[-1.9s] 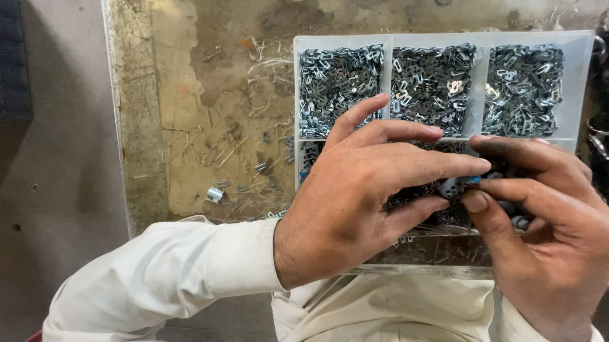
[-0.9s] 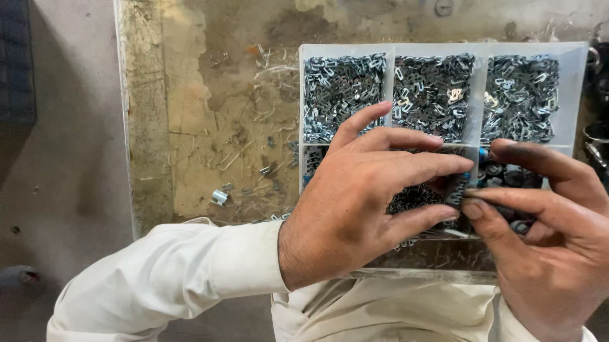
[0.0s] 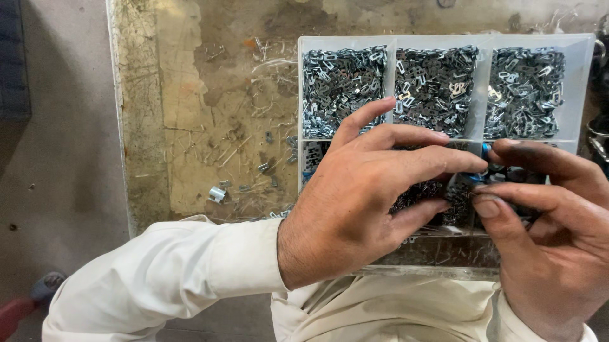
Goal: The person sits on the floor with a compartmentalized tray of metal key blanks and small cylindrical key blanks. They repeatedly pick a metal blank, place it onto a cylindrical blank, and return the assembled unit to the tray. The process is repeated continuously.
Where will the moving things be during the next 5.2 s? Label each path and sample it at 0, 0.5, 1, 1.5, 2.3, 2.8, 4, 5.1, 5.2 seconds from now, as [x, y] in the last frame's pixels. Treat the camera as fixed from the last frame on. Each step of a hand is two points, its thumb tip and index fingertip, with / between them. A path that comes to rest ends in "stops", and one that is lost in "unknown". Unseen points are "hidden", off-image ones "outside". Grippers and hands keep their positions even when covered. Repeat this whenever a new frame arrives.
grey lock cylinder with blue cap: [471, 180] [456, 193] [456, 181] [459, 182] [461, 191] [460, 189] [460, 175] outside [439, 341]
left hand: [445, 215]/[482, 164] [444, 222]/[478, 172] [440, 208]/[474, 162] [449, 212]/[475, 160] [451, 227]/[471, 167] [451, 223]/[470, 166] [444, 204]/[478, 154] outside/[456, 331] outside/[437, 317]
right hand: [476, 196]/[488, 196] [473, 193]/[489, 190] [459, 188]/[474, 166] [470, 195]/[487, 189] [473, 189]/[489, 192] [472, 194]/[486, 199] [469, 196]/[486, 196] outside outside

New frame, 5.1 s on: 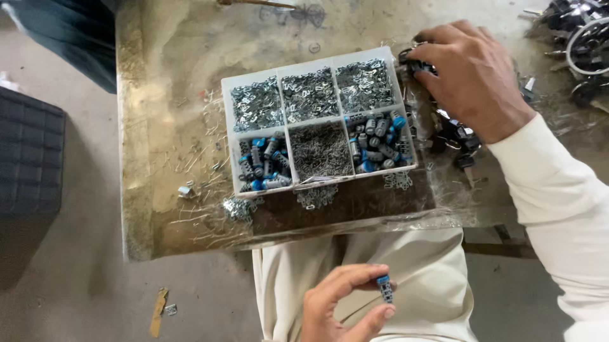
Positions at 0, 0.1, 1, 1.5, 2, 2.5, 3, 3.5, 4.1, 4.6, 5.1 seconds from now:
grey lock cylinder with blue cap: [384, 289] [378, 292] [375, 285] [352, 260] [344, 257] [350, 249] [356, 255] [354, 255] [288, 250] [291, 245] [332, 252]
black-headed keys on a ring: [417, 62] [441, 60] [404, 151] [410, 155] stops
left hand: [390, 309]/[381, 270] [382, 311]/[374, 273] [380, 307]/[374, 273] [358, 279]/[348, 243] [350, 273]/[342, 242] [357, 267]/[347, 235] [361, 274]/[353, 238] [358, 274]/[353, 237] [298, 265]/[284, 233] [298, 260]/[287, 231] [337, 268]/[328, 234]
right hand: [415, 71]/[412, 52] [434, 67]/[435, 50] [396, 157]/[397, 139] [370, 214]/[367, 197] [365, 222]/[360, 202] [374, 255]/[370, 237] [380, 258]/[380, 247] [368, 252]/[367, 240] [289, 220]/[277, 196] [311, 236]/[301, 222] [350, 257]/[350, 246]

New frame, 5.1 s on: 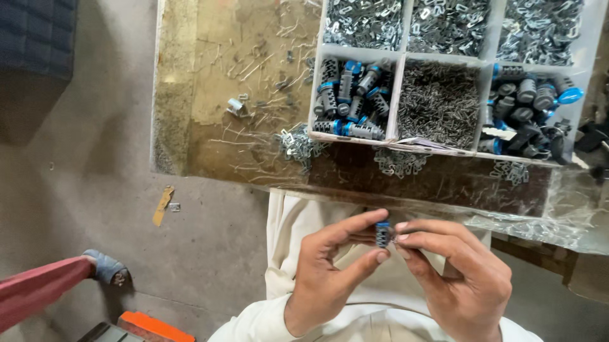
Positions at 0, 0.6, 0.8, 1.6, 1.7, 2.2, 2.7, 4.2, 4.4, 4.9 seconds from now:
grey lock cylinder with blue cap: [383, 235] [385, 238] [385, 239] [382, 233] [382, 233] [383, 233] [391, 237] [336, 222] [327, 221] [335, 218]
left hand: [385, 256]/[382, 213] [388, 259]/[384, 215] [388, 261]/[384, 217] [388, 254]/[382, 215] [387, 252]/[382, 214] [391, 254]/[385, 214] [394, 258]/[391, 217] [343, 243]/[335, 204] [335, 241]/[326, 204] [341, 238]/[334, 200]
right hand: [403, 246]/[408, 234] [398, 244]/[398, 229] [423, 225]/[422, 208] [422, 205]/[436, 184] [418, 204]/[432, 181] [432, 211]/[440, 196] [414, 249]/[420, 234] [343, 195]/[334, 166] [340, 189]/[332, 159] [358, 209]/[359, 192]

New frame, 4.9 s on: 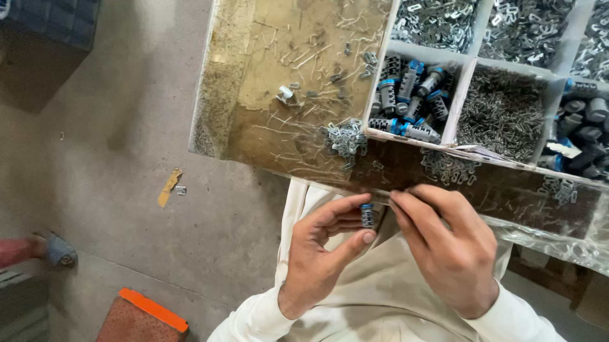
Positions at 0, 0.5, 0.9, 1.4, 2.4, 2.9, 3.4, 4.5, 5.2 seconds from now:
grey lock cylinder with blue cap: [367, 216] [396, 231] [398, 234] [369, 218] [407, 234] [411, 237] [422, 245] [433, 249] [435, 253]
left hand: [373, 237]/[367, 198] [399, 255]/[396, 211] [399, 254]/[398, 211] [375, 239]/[370, 197] [408, 256]/[408, 211] [414, 260]/[413, 218] [424, 268]/[423, 226] [434, 272]/[433, 225] [427, 264]/[438, 233]
right hand: [395, 210]/[401, 193] [413, 238]/[422, 219] [410, 247]/[414, 231] [394, 205]/[395, 175] [416, 247]/[424, 233] [472, 241]/[476, 225] [513, 234]/[529, 218] [443, 264]/[450, 252] [443, 263]/[454, 240]

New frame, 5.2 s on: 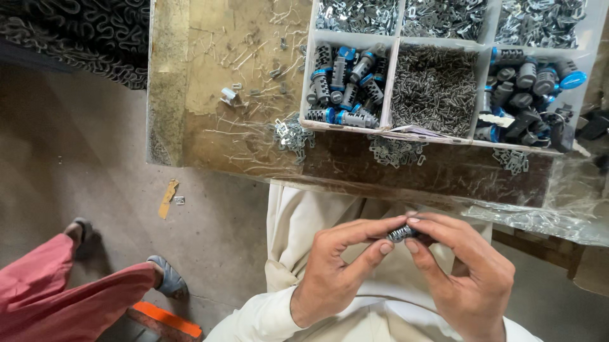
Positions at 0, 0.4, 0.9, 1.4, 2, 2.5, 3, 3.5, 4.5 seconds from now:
grey lock cylinder with blue cap: [400, 234] [404, 242] [403, 236] [409, 220] [403, 223] hidden hidden hidden hidden
black-headed keys on a ring: [528, 125] [528, 125] [534, 123] [466, 221] [428, 225] hidden hidden hidden hidden
grey lock cylinder with blue cap: hidden hidden hidden hidden hidden hidden hidden [420, 163] [458, 54]
left hand: [389, 245]/[399, 213] [394, 257]/[395, 236] [399, 248]/[402, 223] [405, 233]/[408, 210] [393, 219]/[387, 184] [320, 95]/[319, 66] [348, 119]/[346, 106] [412, 184]/[412, 132] [444, 85]/[468, 28]
right hand: [410, 243]/[418, 220] [408, 253]/[415, 228] [547, 149]/[570, 124] [475, 221]/[474, 205] [413, 237]/[418, 207] [515, 195]/[533, 130] [427, 197]/[434, 158] [439, 179]/[454, 143] [465, 105]/[467, 80]

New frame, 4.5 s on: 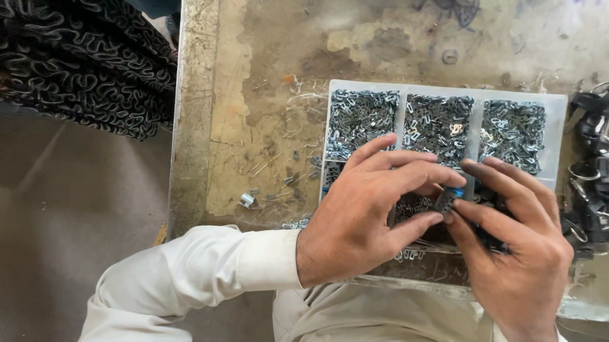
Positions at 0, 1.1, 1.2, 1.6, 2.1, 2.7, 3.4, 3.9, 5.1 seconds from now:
right hand: [455, 216]/[457, 197] [463, 211]/[470, 200] [461, 211]/[471, 198] [460, 216]/[470, 204] [458, 210]/[471, 205] [450, 211]/[458, 198] stops

